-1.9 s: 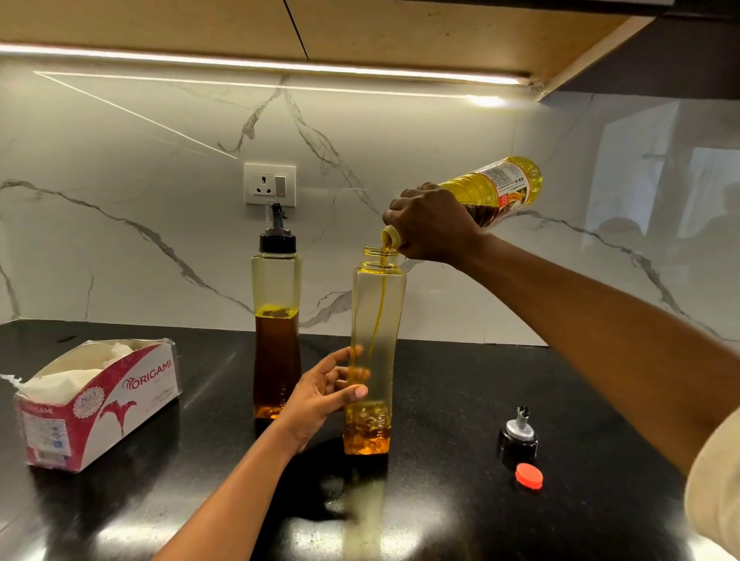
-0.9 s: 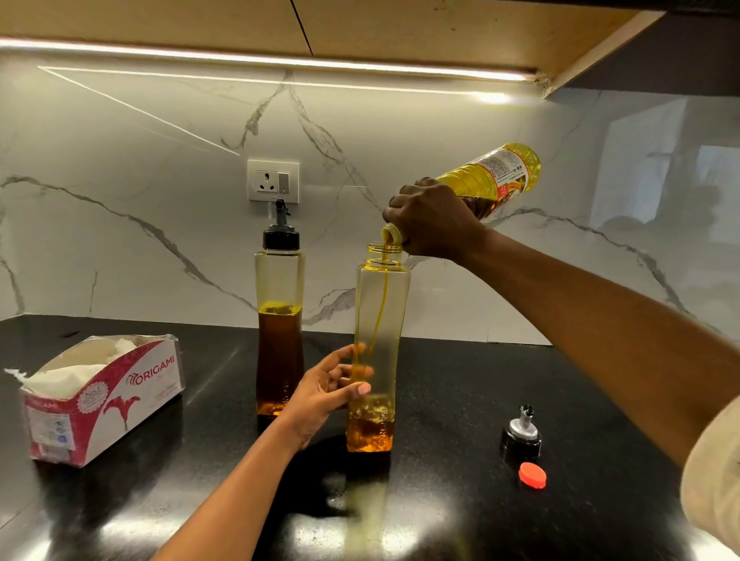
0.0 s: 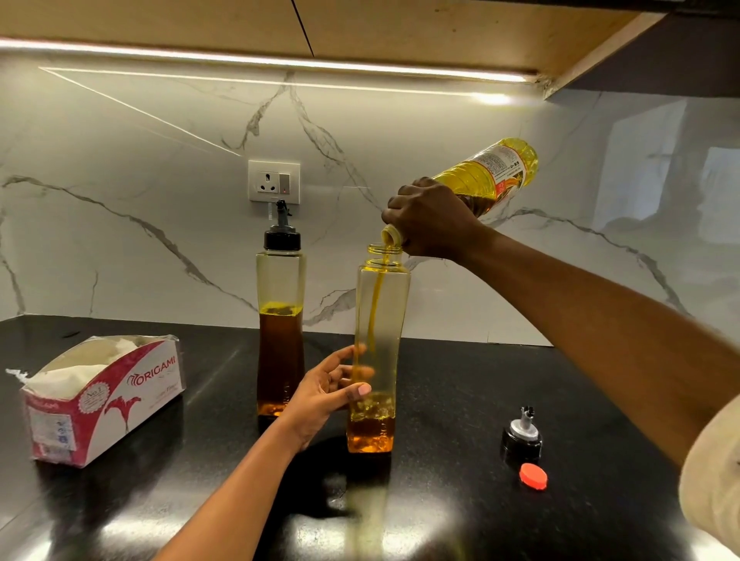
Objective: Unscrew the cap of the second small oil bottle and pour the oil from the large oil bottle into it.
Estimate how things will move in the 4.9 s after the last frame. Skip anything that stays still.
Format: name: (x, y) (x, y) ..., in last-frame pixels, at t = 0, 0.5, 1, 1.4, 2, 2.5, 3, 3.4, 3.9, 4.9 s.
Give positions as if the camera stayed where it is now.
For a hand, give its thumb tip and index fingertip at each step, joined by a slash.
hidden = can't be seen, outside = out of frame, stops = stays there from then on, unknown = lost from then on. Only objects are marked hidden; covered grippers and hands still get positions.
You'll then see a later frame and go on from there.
large yellow plastic oil bottle: (472, 187) (471, 185) (470, 185) (469, 183) (468, 180) (466, 178) (465, 176) (464, 174) stops

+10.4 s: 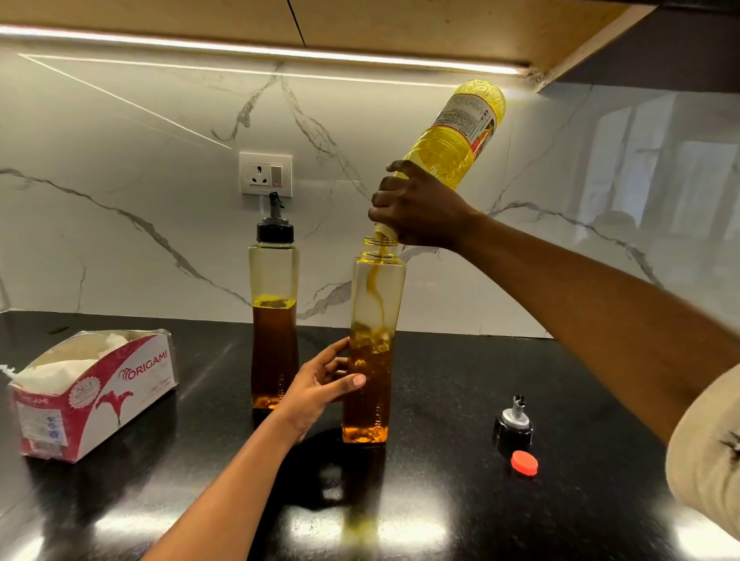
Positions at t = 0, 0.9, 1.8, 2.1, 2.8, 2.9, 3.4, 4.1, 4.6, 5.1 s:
large yellow plastic oil bottle: (444, 153) (443, 149) (439, 148) (439, 146) (437, 142) (437, 142) (436, 141) (433, 136) (433, 130) (436, 121)
right hand: (380, 226)/(382, 215) (381, 224)/(381, 215) (381, 226)/(380, 216) (383, 227)/(382, 216) (384, 227)/(381, 218) (384, 227)/(380, 218) (385, 227)/(381, 219) (388, 227)/(380, 217) (387, 221)/(381, 217) (390, 214)/(382, 210)

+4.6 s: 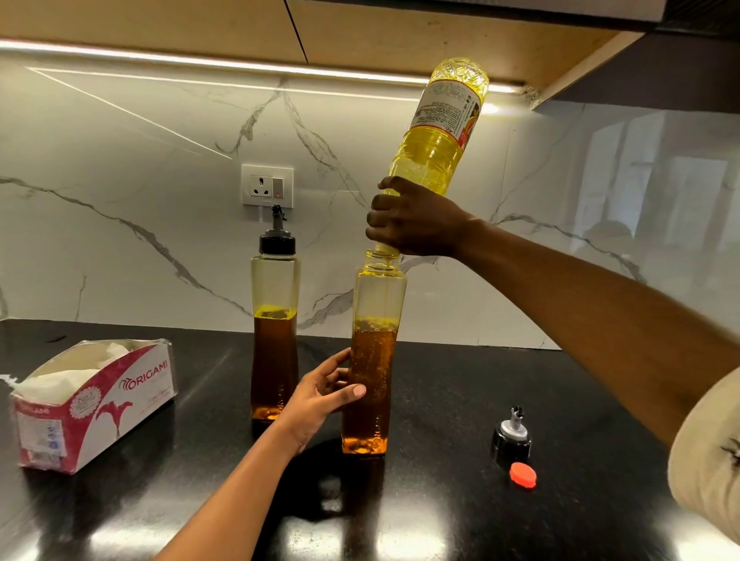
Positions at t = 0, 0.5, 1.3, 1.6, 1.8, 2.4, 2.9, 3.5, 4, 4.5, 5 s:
large yellow plastic oil bottle: (432, 147) (435, 139) (436, 111) (436, 100) (438, 97) (434, 149) (439, 170) (460, 203) (463, 270) (455, 338) (449, 369)
left hand: (369, 393)/(357, 352) (368, 395)/(356, 353) (367, 394)/(355, 354) (367, 394)/(355, 354) (367, 393)/(355, 353) (365, 394)/(355, 353) (364, 393)/(354, 354) (364, 392)/(354, 353) (366, 394)/(351, 352) (354, 381)/(347, 347) (358, 383)/(344, 350)
right hand: (387, 234)/(381, 230) (390, 227)/(383, 224) (384, 205)/(376, 200) (382, 196)/(376, 193) (384, 194)/(380, 192) (385, 230)/(384, 231) (375, 241)/(381, 236) (398, 257)/(392, 242) (406, 217)/(411, 220) (423, 252)/(429, 260) (421, 274)/(430, 286)

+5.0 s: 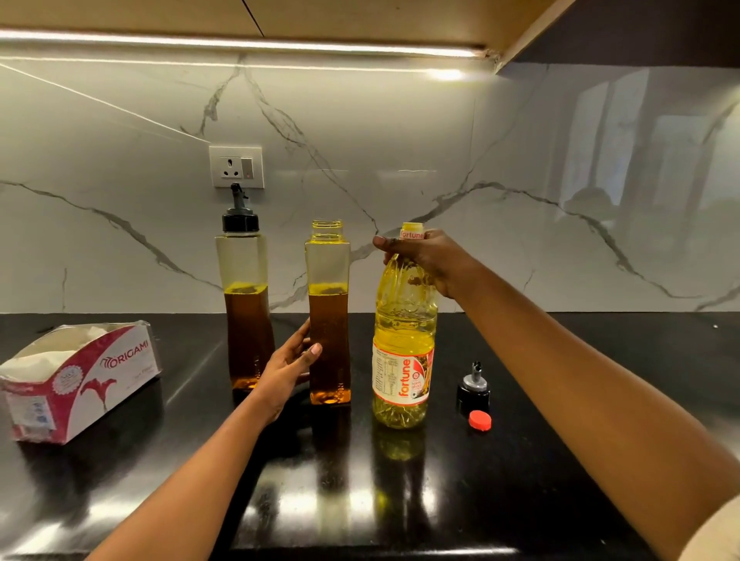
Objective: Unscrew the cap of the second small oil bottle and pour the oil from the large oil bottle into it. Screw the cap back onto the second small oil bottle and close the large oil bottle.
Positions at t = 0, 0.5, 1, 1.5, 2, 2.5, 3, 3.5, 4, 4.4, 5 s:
large yellow plastic oil bottle: (405, 329) (403, 331) (403, 324) (406, 314) stops
small clear square oil bottle: (330, 313) (328, 313) (329, 313) (329, 314) (328, 324) (323, 332) (313, 332) stops
black pour spout cap: (473, 390) (473, 390) (473, 390) (473, 390) (473, 390) (484, 332) (319, 207) (304, 212) (305, 215) stops
left hand: (322, 347)/(313, 319) (328, 367)/(311, 330) (330, 370)/(312, 331) (330, 368)/(316, 332) (333, 388)/(321, 348) (329, 404)/(319, 359) (316, 409)/(305, 364) stops
right hand: (374, 241)/(386, 253) (374, 266)/(385, 265) (377, 269)/(386, 258) (393, 250)/(407, 231) (444, 347)/(455, 327) (460, 340)/(483, 312) (311, 222)/(311, 192) (321, 233)/(290, 207) (303, 231)/(295, 213) (297, 219)/(294, 217) (304, 202)/(298, 209)

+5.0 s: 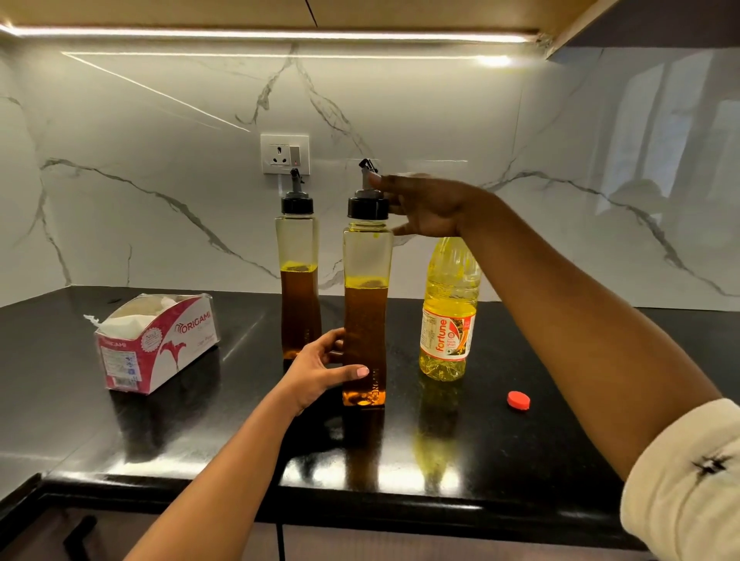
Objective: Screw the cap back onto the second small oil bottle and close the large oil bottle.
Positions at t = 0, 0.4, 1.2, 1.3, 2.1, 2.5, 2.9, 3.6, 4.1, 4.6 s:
right hand: (364, 186)/(356, 192) (333, 193)/(361, 194) (364, 207)/(360, 196) (342, 202)/(364, 196) (364, 193)/(356, 189) (339, 192)/(362, 187) (334, 207)/(368, 198) (355, 195)/(366, 198) (347, 201)/(370, 191) (351, 202)/(373, 187)

